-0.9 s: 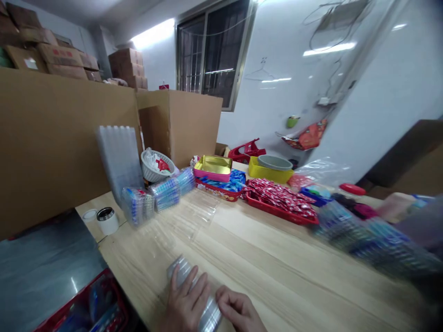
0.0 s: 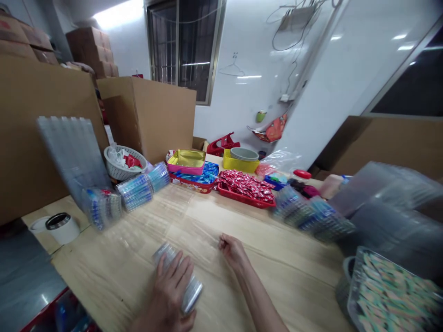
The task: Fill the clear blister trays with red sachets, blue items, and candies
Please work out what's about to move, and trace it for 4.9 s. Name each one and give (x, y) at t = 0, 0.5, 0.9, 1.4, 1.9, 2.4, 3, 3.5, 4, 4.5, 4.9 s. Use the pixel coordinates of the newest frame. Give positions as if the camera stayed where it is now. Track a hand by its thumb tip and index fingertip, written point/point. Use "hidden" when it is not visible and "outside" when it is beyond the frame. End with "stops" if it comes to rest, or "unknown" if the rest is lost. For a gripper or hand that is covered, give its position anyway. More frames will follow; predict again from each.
stack of clear blister trays: (178, 277) (179, 276) (160, 299) (163, 299) (159, 300) (135, 309) (129, 314) (127, 313) (108, 314) (117, 311) (137, 313)
clear blister tray: (204, 239) (207, 216) stops
clear blister tray: hidden hidden hidden (194, 256) (197, 241) stops
clear blister tray: hidden hidden hidden hidden hidden (151, 291) (164, 280) (164, 280) (157, 279) (176, 287) (171, 267)
left hand: (186, 301)/(194, 265) (185, 299)/(195, 263) (177, 319)/(183, 281) (179, 321)/(185, 284) (175, 323)/(180, 285) (136, 320)/(155, 304) (138, 322)/(154, 304) (127, 326)/(149, 314) (109, 329)/(132, 317) (126, 327)/(142, 307) outside/(163, 303)
right hand: (219, 231)/(223, 240) (202, 263)/(205, 271) (187, 292)/(194, 303) (209, 245)/(212, 254) (183, 303)/(188, 318) (171, 289)/(174, 306) (165, 307)/(169, 316) (158, 316)/(162, 330) (184, 276)/(184, 279) (198, 268)/(199, 274) (159, 330)/outside

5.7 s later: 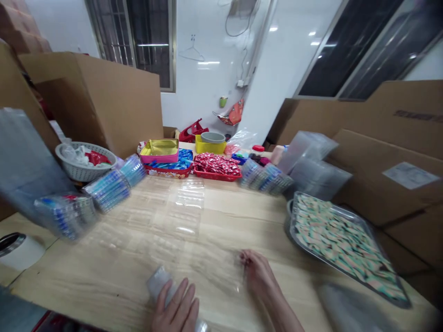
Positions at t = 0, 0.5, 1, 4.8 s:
stack of clear blister trays: (176, 304) (182, 305) (187, 312) (182, 310)
clear blister tray: (223, 268) (220, 227) stops
clear blister tray: hidden hidden (205, 303) (220, 198)
left hand: (192, 311)/(196, 304) (188, 308)/(196, 295) (195, 320)/(205, 311) (183, 318)/(197, 314)
right hand: (244, 249)/(246, 258) (211, 316)/(214, 330) (224, 292)/(229, 311) (215, 300)/(221, 320)

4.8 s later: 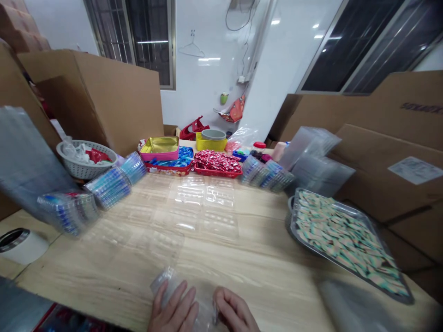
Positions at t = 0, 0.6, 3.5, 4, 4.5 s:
stack of clear blister trays: (181, 302) (186, 302) hidden (183, 308) (217, 331)
clear blister tray: (197, 300) (201, 281) (226, 261) stops
left hand: (182, 310)/(197, 306) (193, 312)/(206, 301) unknown
right hand: (214, 293)/(220, 312) (224, 269)/(227, 284) (245, 202)/(241, 195) outside outside

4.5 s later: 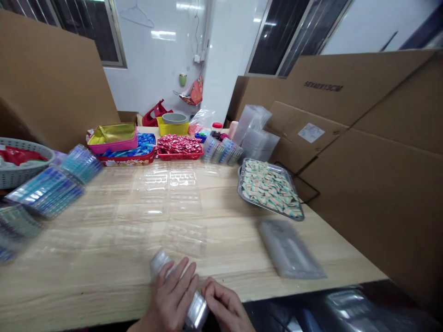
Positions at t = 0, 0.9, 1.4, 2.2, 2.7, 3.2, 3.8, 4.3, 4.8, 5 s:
stack of clear blister trays: (179, 289) (168, 286) (176, 287) (178, 282) (178, 281) (177, 281) (177, 281) (171, 278) (165, 282) (166, 281)
clear blister tray: hidden (230, 250) (185, 279) (193, 272) (191, 271) (190, 267) (190, 266) (206, 254) (229, 233) (229, 233)
left hand: (200, 320)/(198, 278) (181, 307)/(190, 283) (195, 320)/(197, 283) (196, 319)/(198, 284) (196, 319)/(198, 285) (196, 325)/(203, 290) (190, 326)/(198, 300) (194, 307)/(196, 299) (190, 312)/(191, 298) (194, 325)/(191, 297)
right hand: (207, 292)/(212, 308) (266, 258)/(258, 257) (210, 297)/(212, 313) (209, 294)/(211, 309) (203, 286)/(209, 302) (202, 285)/(207, 303) (204, 283)/(205, 299) (230, 294)/(232, 299) (251, 263)/(255, 255) (212, 291)/(214, 275)

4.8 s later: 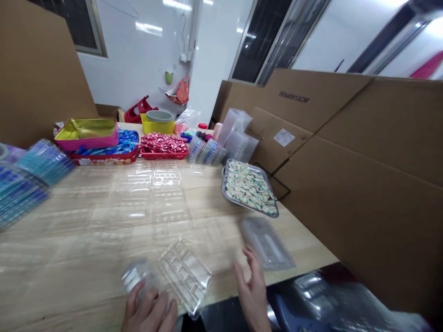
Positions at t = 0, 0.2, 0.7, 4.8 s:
stack of clear blister trays: (147, 290) (148, 289) (146, 292) (140, 284)
clear blister tray: (185, 274) (182, 272) (194, 270) hidden
left hand: (174, 319)/(176, 304) (178, 331)/(175, 302) (154, 320)/(166, 313) (160, 290)/(166, 276)
right hand: (234, 260)/(237, 252) (197, 292)/(199, 275) (213, 296)/(213, 302) unknown

